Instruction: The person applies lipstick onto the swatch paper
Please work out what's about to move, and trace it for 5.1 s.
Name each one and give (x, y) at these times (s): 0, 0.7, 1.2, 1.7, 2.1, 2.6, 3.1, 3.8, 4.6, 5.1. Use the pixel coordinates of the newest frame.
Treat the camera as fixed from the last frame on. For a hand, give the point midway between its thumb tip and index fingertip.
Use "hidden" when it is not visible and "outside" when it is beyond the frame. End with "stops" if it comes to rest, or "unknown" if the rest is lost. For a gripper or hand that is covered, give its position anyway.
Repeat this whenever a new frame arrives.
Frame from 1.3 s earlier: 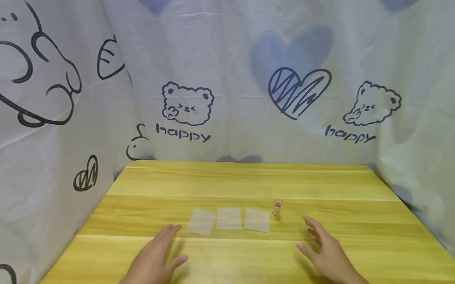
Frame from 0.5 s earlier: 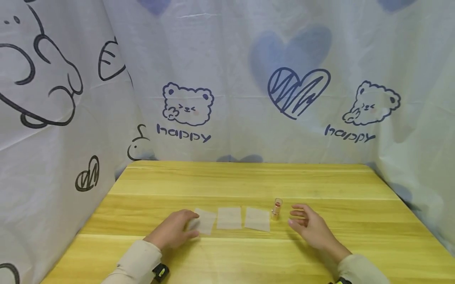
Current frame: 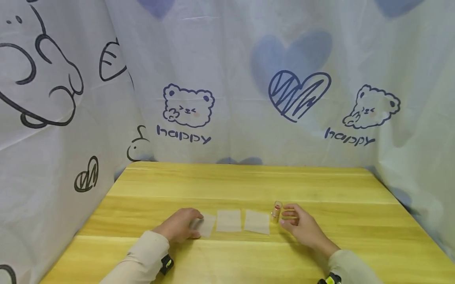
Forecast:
red lipstick in metallic tube: (276, 214) (276, 212) (276, 213) (276, 213) (276, 214) (277, 210) (275, 208) (269, 210) (258, 214) (251, 217)
clear lipstick cap: (277, 208) (277, 208) (276, 207) (277, 207) (277, 207) (277, 203) (272, 203) (262, 206) (252, 212) (244, 215)
square swatch paper: (202, 225) (196, 222) (194, 222) (190, 224) stops
left hand: (201, 222) (195, 224) (193, 224) (193, 224) (193, 225) (198, 219) (210, 213) (222, 210) (233, 212) (236, 212)
right hand: (277, 210) (271, 207) (270, 209) (271, 209) (271, 207) (272, 205) (269, 204) (263, 207) (254, 209) (247, 212)

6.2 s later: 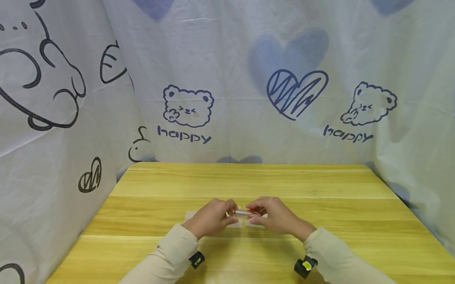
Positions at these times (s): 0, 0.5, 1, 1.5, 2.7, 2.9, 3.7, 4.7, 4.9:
red lipstick in metallic tube: (246, 213) (246, 214) (247, 215) (255, 214) (268, 207) (270, 205) (271, 206) (269, 205) (267, 205)
clear lipstick cap: (237, 212) (237, 213) (236, 214) (236, 212) (231, 216) (231, 219) (230, 236) stops
left hand: (236, 212) (239, 212) (239, 214) (235, 211) (229, 218) (230, 220) (228, 235) (229, 229) (233, 218)
right hand: (244, 211) (245, 211) (246, 212) (254, 210) (263, 206) (265, 205) (265, 206) (265, 205) (262, 204)

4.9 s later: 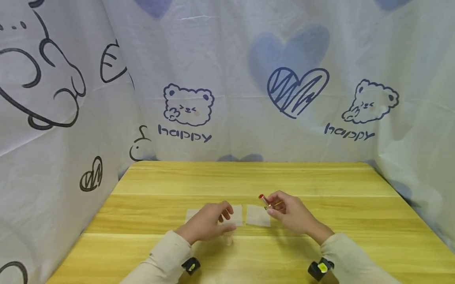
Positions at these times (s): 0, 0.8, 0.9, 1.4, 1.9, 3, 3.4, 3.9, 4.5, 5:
red lipstick in metallic tube: (267, 204) (251, 207) (253, 207) (250, 206) (253, 206) (249, 202) (248, 199) (248, 195) (248, 191) (246, 194)
square swatch paper: (191, 215) (191, 215) (191, 215) (191, 215) (191, 215) (191, 215) (191, 215) (191, 215) (191, 215) (198, 222)
left hand: (234, 217) (246, 199) (246, 198) (244, 199) (249, 197) (236, 199) (222, 199) (205, 202) (197, 211) (195, 218)
right hand: (262, 203) (250, 206) (250, 205) (249, 204) (253, 199) (249, 197) (250, 196) (248, 192) (249, 190) (246, 192)

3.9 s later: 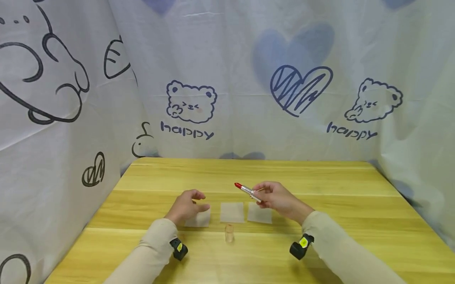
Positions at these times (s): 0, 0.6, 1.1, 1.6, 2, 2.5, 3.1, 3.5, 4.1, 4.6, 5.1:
red lipstick in metallic tube: (250, 192) (250, 189) (247, 192) (241, 195) (235, 197) (228, 199) (222, 201) (219, 200) (218, 202) stops
left hand: (207, 199) (199, 208) (197, 214) (203, 210) (203, 209) stops
right hand: (249, 190) (251, 187) (248, 190) (241, 192) (235, 194) (228, 196) (222, 197) (218, 197) (217, 198) stops

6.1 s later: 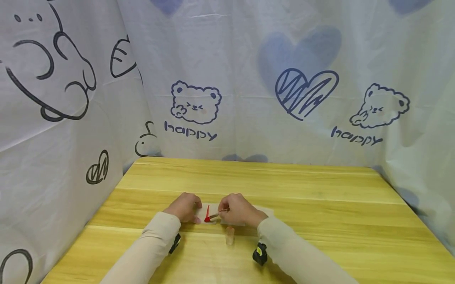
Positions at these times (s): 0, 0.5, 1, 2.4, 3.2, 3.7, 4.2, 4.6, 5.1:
red lipstick in metallic tube: (216, 215) (216, 216) (217, 215) (243, 203) (248, 202) stops
square swatch paper: (206, 213) (206, 213) (206, 213) (207, 209) (200, 205) (196, 202) stops
left hand: (201, 212) (202, 212) (202, 212) (203, 209) (224, 208) (229, 212) stops
right hand: (219, 209) (219, 210) (221, 209) (244, 198) stops

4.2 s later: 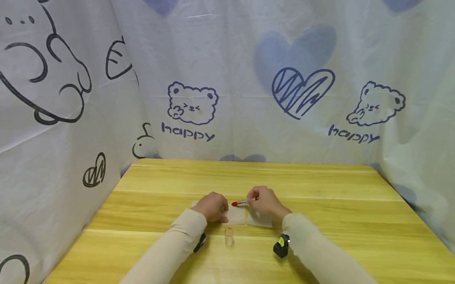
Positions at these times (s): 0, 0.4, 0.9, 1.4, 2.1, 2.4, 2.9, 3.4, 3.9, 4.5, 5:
red lipstick in metallic tube: (245, 203) (245, 202) (245, 204) (244, 208) (244, 215) (244, 215) (244, 216) (245, 215) (248, 211) (255, 206) (263, 203)
right hand: (245, 198) (245, 198) (246, 199) (246, 201) (246, 207) (245, 207) (245, 207) (245, 206) (249, 204) (257, 199) (264, 196)

